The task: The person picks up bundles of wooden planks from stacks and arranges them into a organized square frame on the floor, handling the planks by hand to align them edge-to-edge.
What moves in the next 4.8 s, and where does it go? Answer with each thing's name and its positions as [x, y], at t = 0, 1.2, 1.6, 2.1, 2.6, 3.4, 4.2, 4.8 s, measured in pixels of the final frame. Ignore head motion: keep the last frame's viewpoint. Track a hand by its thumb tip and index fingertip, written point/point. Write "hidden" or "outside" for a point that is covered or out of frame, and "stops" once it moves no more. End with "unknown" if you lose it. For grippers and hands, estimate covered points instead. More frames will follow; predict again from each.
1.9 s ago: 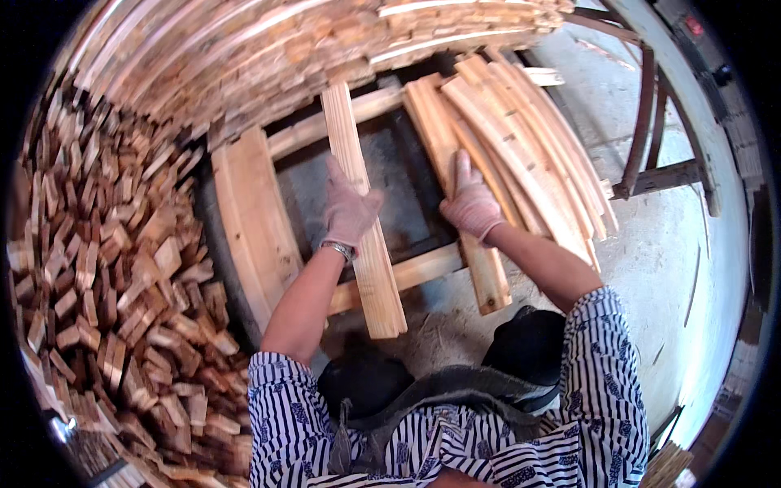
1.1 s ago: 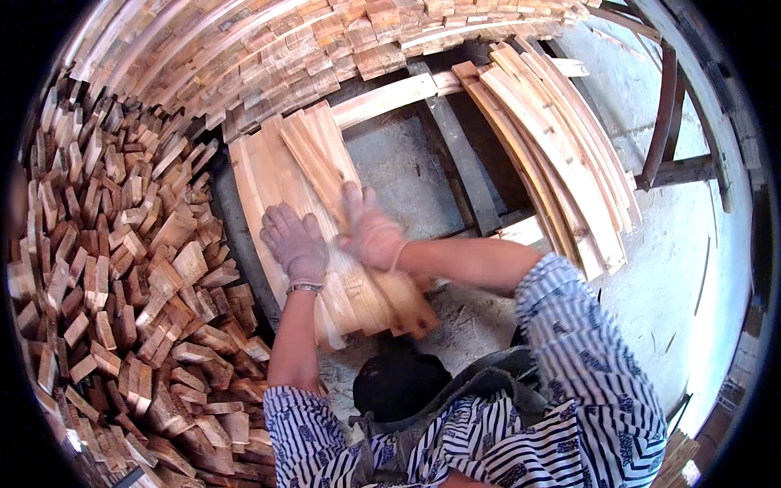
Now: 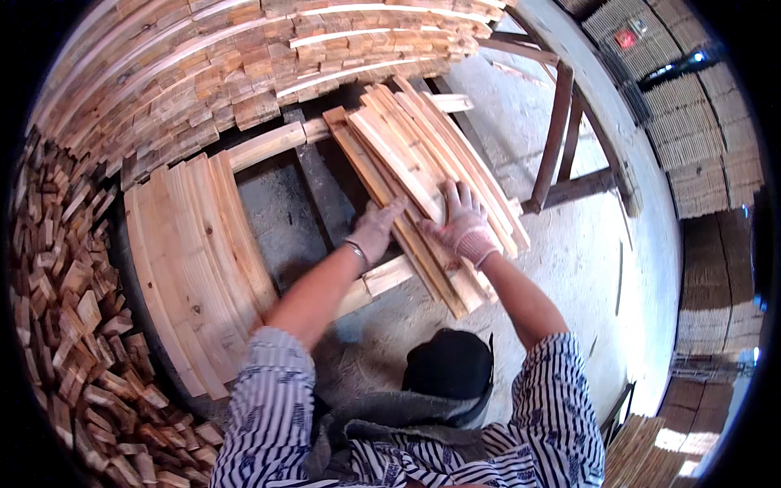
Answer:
orange knotty planks: [421, 201] [252, 261] stops
pinkish plank stack: hidden [298, 245] [259, 257] [277, 251] stops
pair of tan planks: hidden [386, 223] [386, 223] [386, 223] [416, 243] [320, 219] [303, 243] [303, 243]
left hand: [399, 209]/[391, 203] [204, 250]/[186, 235] [209, 253]/[191, 240] [210, 255]/[192, 240] [212, 253]/[198, 239] stops
right hand: [423, 224]/[450, 181] [291, 269]/[309, 227] [258, 286]/[275, 244] [314, 224]/[323, 200] [401, 216]/[414, 186] [314, 233]/[346, 190] [434, 192]/[431, 153] [418, 188]/[415, 155]

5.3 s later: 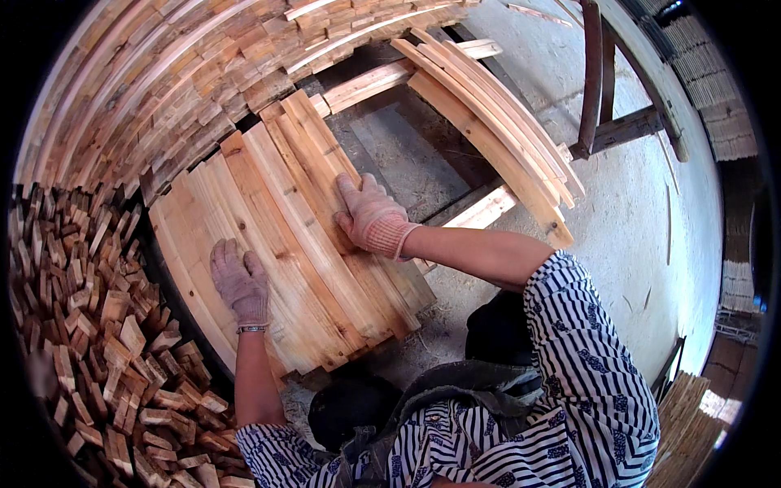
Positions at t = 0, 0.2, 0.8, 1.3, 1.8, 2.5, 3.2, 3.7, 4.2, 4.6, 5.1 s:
golden plank stack: [491, 152] [491, 152] [496, 131] [455, 161] [446, 155] [379, 193] stops
thick pale plank stack: hidden hidden [513, 112] [513, 112] [513, 112] [514, 113] [502, 115] [575, 183] [453, 152] [407, 177] [426, 167]
right hand: [343, 213]/[350, 188] [355, 212]/[359, 174] [500, 143]/[491, 101] [446, 177]/[449, 130] [428, 162]/[420, 116] [498, 144]/[502, 97] [496, 145]/[513, 102] [531, 228]/[537, 200] [440, 141]/[434, 144] [383, 172]/[395, 120] [399, 141]/[409, 115]

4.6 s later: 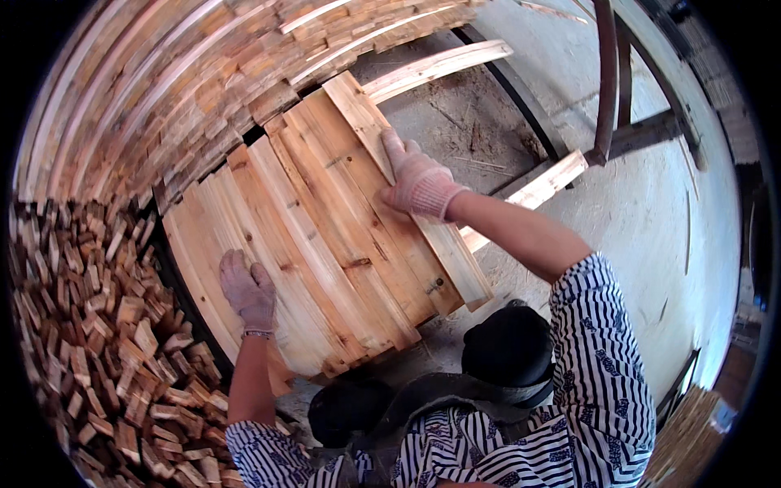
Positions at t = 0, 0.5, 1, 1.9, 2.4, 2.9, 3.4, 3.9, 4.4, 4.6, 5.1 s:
thick pale plank stack: [409, 189] [428, 181] [408, 181] stops
left hand: [252, 267]/[239, 251] [256, 269]/[243, 254] [363, 282]/[350, 268] outside outside outside outside outside outside outside outside
right hand: [386, 184]/[398, 129] [404, 151]/[415, 123] [448, 246]/[443, 218] outside outside outside outside outside outside outside outside

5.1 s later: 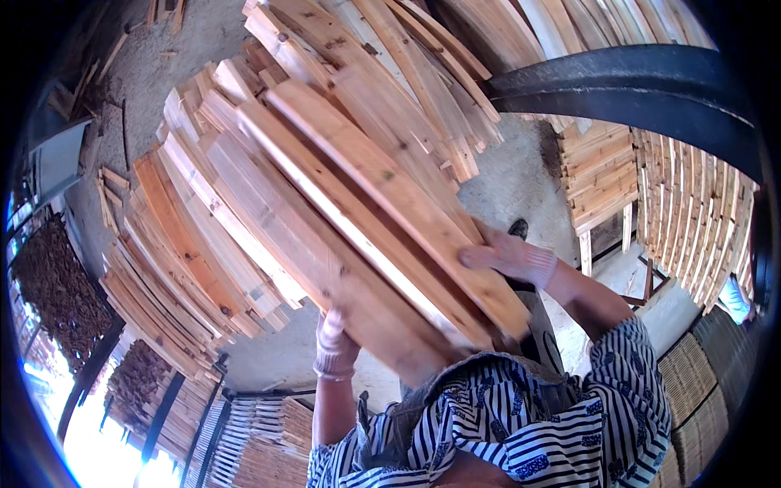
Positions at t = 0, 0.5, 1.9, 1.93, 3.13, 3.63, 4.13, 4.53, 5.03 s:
large bundle of planks: [366, 232] [365, 197] [504, 257] [511, 257] [570, 159] [564, 154] [556, 146] [554, 146] [567, 152]
golden knotty planks: hidden hidden hidden hidden [597, 191] [602, 203] [603, 208] [602, 229] [608, 217]
left hand: [333, 299]/[337, 268] [325, 249]/[356, 224] [466, 268]/[466, 264] [475, 266]/[474, 262] [577, 164]/[570, 142] [577, 156]/[568, 128] [573, 148]/[567, 125] [569, 145]/[564, 121] [574, 147]/[570, 129]
right hand: [449, 256]/[454, 203] [463, 183]/[430, 183] [531, 261]/[506, 254] [537, 262]/[512, 255] [578, 175]/[584, 188] [595, 197]/[599, 203] [593, 194]/[605, 202] [599, 213]/[606, 219] [587, 170]/[596, 176]

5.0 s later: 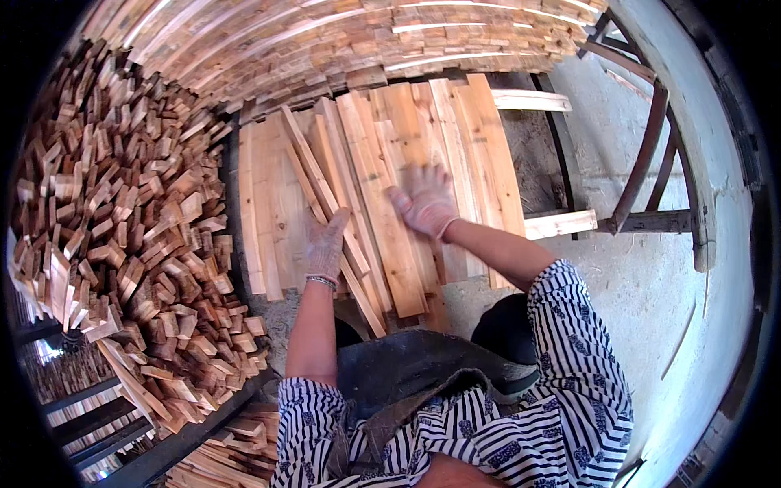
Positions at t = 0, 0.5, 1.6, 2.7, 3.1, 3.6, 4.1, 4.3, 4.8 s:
large bundle of planks: [360, 213] [346, 220] [344, 213] [342, 211] [337, 219] [360, 225] [345, 163] [313, 76] [396, 108]
small bunch of light planks: [409, 201] [381, 206] [442, 97] [529, 168] stops
wide golden planks: hidden hidden hidden hidden hidden hidden [361, 147] [371, 40] [429, 79]
left hand: [337, 215]/[317, 204] [329, 215]/[315, 203] [320, 218]/[304, 208] [322, 220]/[307, 211] [323, 225]/[326, 217] [347, 253]/[347, 231] [352, 252]/[322, 192] [351, 235]/[281, 164] [398, 196]/[392, 178]
right hand: [391, 189]/[415, 159] [359, 208]/[401, 170] [445, 152]/[481, 106] [509, 164]/[534, 149] [352, 203]/[384, 178] [350, 233]/[394, 196] [359, 201]/[404, 130] [376, 193]/[451, 72] [419, 196]/[469, 128]

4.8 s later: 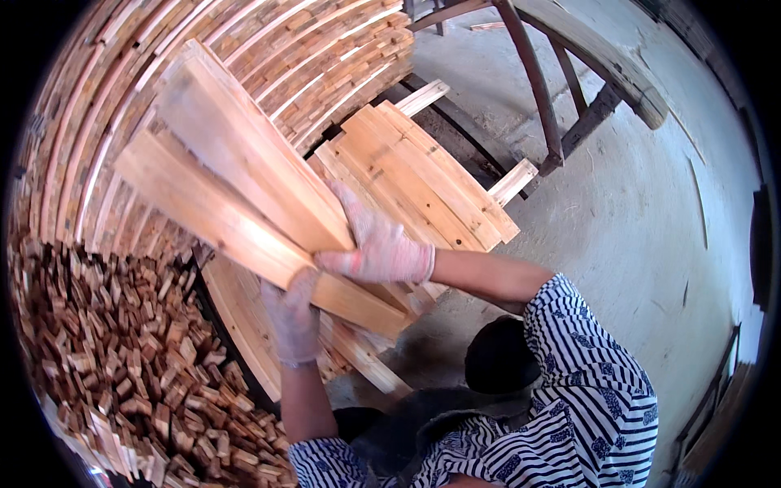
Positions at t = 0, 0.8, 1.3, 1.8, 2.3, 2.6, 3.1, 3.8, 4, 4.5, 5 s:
large bundle of planks: [269, 207] [324, 284] [323, 286] [319, 287] [320, 289] [320, 284] [298, 321] [312, 306] [298, 291] [337, 267] [344, 278]
wide golden planks: [275, 171] [456, 155] [442, 158] [460, 150] [467, 143] stops
narrow pale planks: hidden [385, 225] [385, 225] [385, 225] [385, 225] [385, 225] [376, 222] [349, 259] [351, 271] [427, 167] [473, 140]
left hand: [312, 271]/[302, 260] [321, 278]/[329, 272] [315, 280]/[320, 271] [314, 281]/[313, 269] [316, 281]/[315, 270] [318, 276]/[328, 269] [297, 300]/[281, 292] [320, 301]/[283, 294] [303, 277]/[283, 266] [334, 244]/[328, 241] [345, 260]/[331, 259]
right hand: [318, 263]/[336, 183] [446, 157]/[446, 145] [441, 174]/[434, 130] [447, 153]/[451, 126] [456, 144]/[460, 119] [449, 147]/[460, 126] [376, 234]/[370, 205] [346, 273]/[344, 231] [349, 306]/[346, 251] [433, 204]/[436, 149] [465, 153]/[466, 122]

